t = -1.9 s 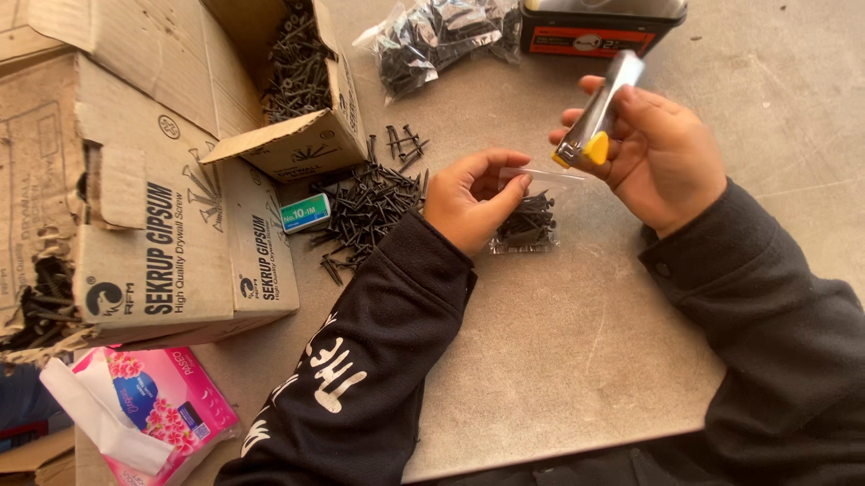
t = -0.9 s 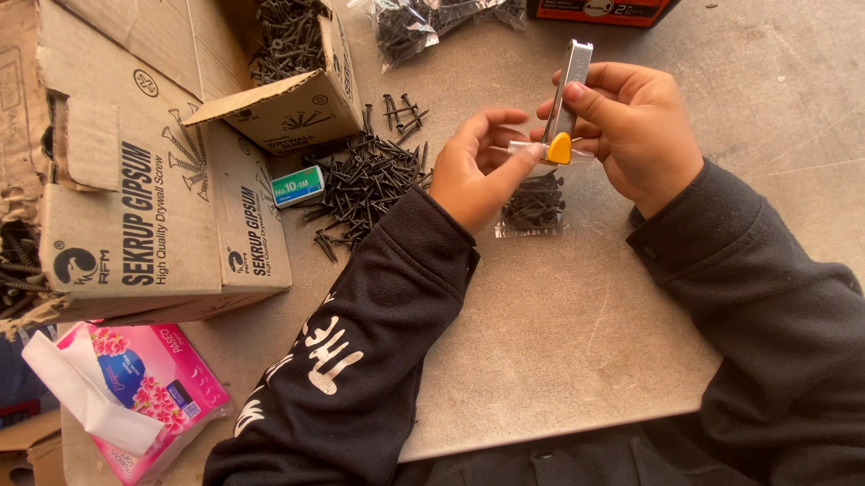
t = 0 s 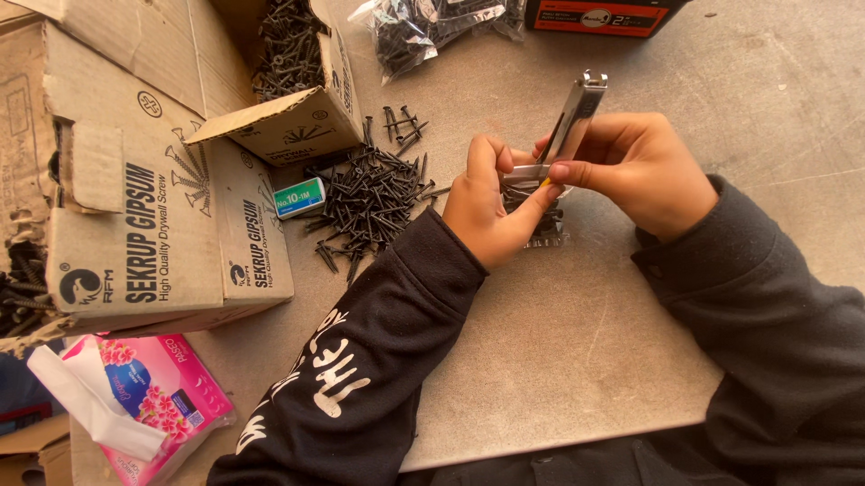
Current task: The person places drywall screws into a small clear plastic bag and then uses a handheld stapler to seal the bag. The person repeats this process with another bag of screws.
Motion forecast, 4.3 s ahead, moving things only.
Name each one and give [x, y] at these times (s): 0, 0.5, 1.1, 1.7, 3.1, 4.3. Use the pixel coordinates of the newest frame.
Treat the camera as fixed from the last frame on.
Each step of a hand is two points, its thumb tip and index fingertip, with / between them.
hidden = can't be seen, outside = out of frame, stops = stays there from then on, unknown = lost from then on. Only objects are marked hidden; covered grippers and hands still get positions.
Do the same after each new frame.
left hand: [557, 188]/[506, 173] [539, 179]/[499, 166] [530, 158]/[520, 147] [533, 165]/[526, 146] [540, 172]/[538, 155] [526, 178]/[509, 154]
right hand: [550, 173]/[556, 176] [532, 156]/[537, 148] [554, 136]/[540, 123] [548, 144]/[536, 141] [559, 138]/[542, 131] [563, 130]/[557, 136]

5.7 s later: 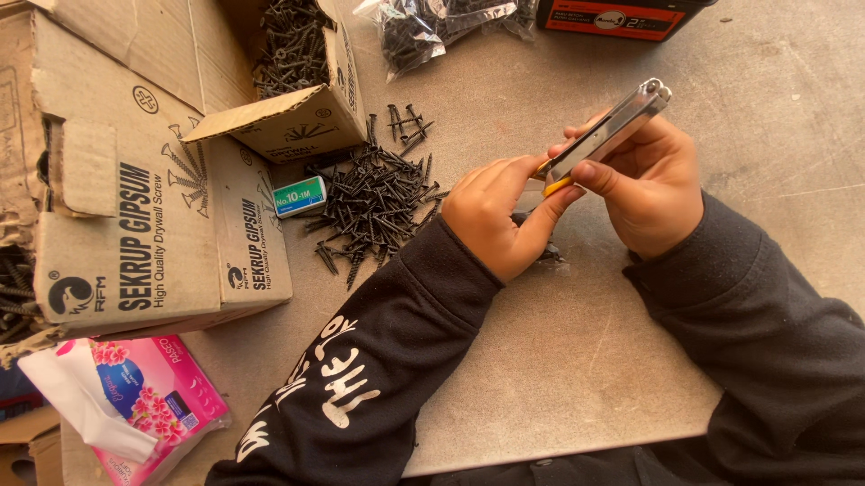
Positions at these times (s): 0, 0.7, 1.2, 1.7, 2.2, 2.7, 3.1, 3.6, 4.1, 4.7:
metal stapler with yellow tips: [603, 135] [589, 145] [545, 153] [533, 154] [569, 135] [601, 134] [562, 147] [556, 151] [538, 188] [514, 222]
left hand: [577, 189]/[551, 161] [565, 187]/[526, 111] [537, 157]/[531, 109] [450, 117]/[443, 86] [561, 182]/[559, 155] [550, 192]/[571, 135] [548, 153]/[594, 145] [553, 163]/[572, 165] [538, 155]/[559, 175] [519, 150]/[540, 174]
right hand: [564, 172]/[575, 133] [562, 179]/[580, 118] [542, 184]/[557, 129] [580, 167]/[605, 139] [612, 124]/[626, 87] [681, 64]/[685, 41] [637, 109]/[666, 87] [588, 135]/[597, 112] [566, 154]/[572, 160] [537, 173]/[546, 174]

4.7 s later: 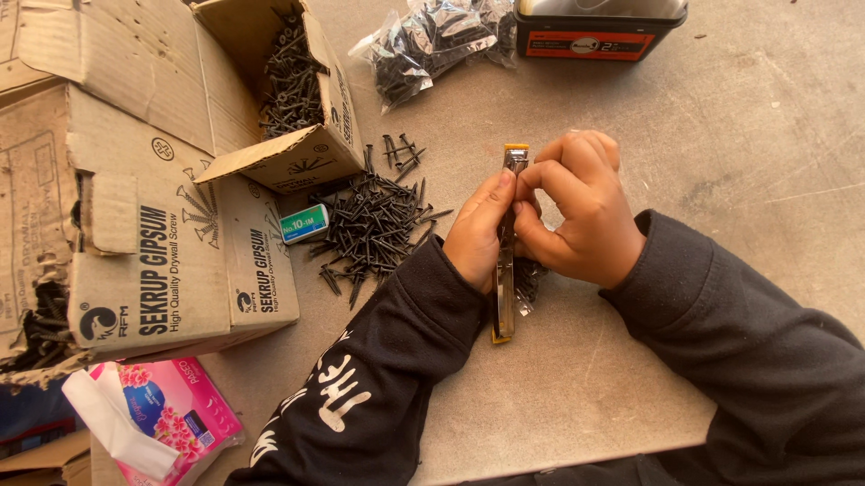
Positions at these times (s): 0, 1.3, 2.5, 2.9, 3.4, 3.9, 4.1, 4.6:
metal stapler with yellow tips: [507, 240] [508, 259] [531, 276] [546, 292] [548, 293] [540, 273] [538, 272] [534, 267]
left hand: [507, 172]/[529, 194] [507, 187]/[533, 209] [533, 235]/[556, 255] [542, 226]/[569, 260] [545, 227]/[572, 263] [546, 227]/[567, 254] [545, 226]/[564, 247] [537, 221]/[564, 246]
right hand: [520, 195]/[528, 195] [522, 216]/[528, 215] [549, 256]/[546, 258] [590, 229]/[602, 207] [588, 229]/[595, 211] [580, 253]/[674, 140] [579, 232]/[613, 246] [553, 250]/[577, 140]

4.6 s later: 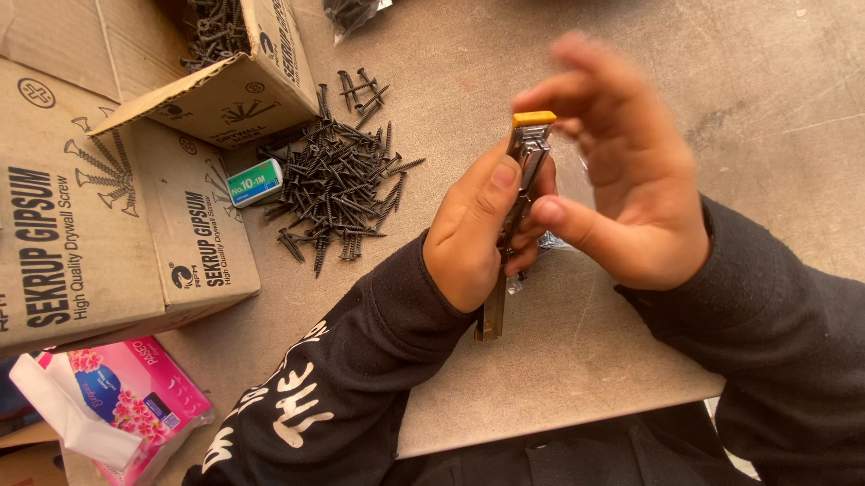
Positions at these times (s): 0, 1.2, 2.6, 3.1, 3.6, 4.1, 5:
metal stapler with yellow tips: [514, 223] [564, 158] [548, 180] [566, 217] [545, 213] [554, 167] [566, 62]
left hand: [515, 164]/[550, 195] [458, 103]/[570, 105] [582, 224]/[539, 117] [596, 260]/[563, 175] [580, 235]/[536, 185] [573, 230]/[520, 92] [425, 132]/[430, 121]
right hand: [537, 200]/[566, 52] [536, 218]/[542, 121] [531, 231]/[513, 151] [539, 231]/[548, 179] [517, 230]/[524, 201] [519, 183]/[561, 111] [695, 3]/outside

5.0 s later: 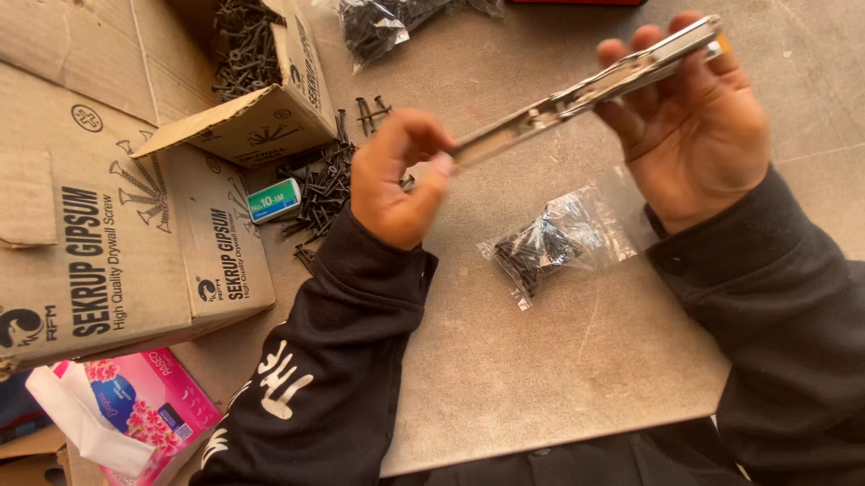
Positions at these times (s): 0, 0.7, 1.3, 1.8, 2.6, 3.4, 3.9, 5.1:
metal stapler with yellow tips: [574, 100] [507, 183] [511, 199] [492, 228] [483, 229] [484, 236] [477, 220] [493, 212]
left hand: [444, 160]/[449, 150] [506, 153]/[552, 141] [517, 162]/[521, 184] [503, 154]/[519, 179] [472, 139]/[498, 176] [487, 143]/[507, 189] [459, 129]/[495, 162] [481, 132]/[509, 140]
right hand: [691, 51]/[685, 24] [567, 128]/[569, 116] [530, 174]/[542, 166] [510, 183]/[521, 184] [496, 198]/[497, 169] [502, 186]/[507, 191] [509, 168]/[509, 167] [491, 176]/[485, 177]

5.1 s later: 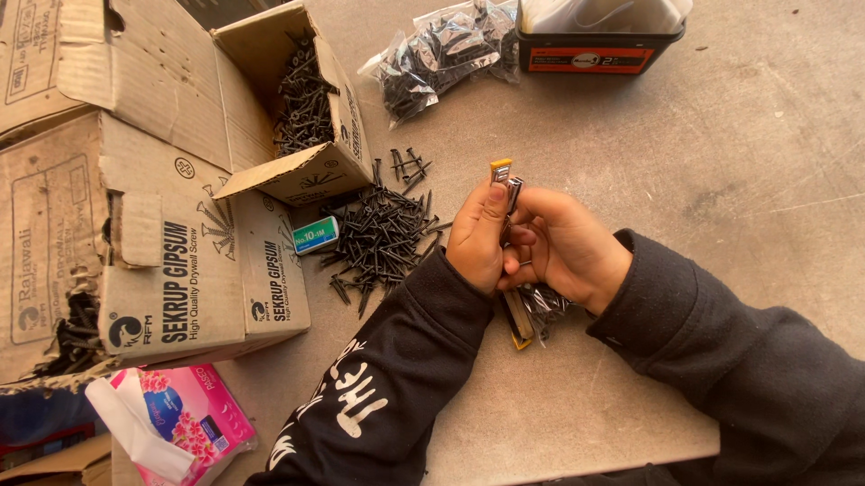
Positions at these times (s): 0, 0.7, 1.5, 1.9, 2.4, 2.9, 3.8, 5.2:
metal stapler with yellow tips: [508, 254] [489, 244] [499, 271] [499, 271] [495, 256] [496, 257] [499, 271] [520, 263]
left hand: [498, 184]/[522, 191] [458, 169]/[495, 185] [492, 185]/[522, 207] [492, 189]/[523, 216] [470, 177]/[508, 205] [474, 175]/[506, 197] [472, 172]/[504, 203] [463, 173]/[498, 186]
right hand: [506, 222]/[501, 223] [489, 225]/[482, 190] [497, 226]/[511, 234] [498, 229]/[509, 236] [510, 216]/[519, 230] [494, 219]/[489, 210] [517, 226]/[523, 208] [503, 223]/[500, 241]

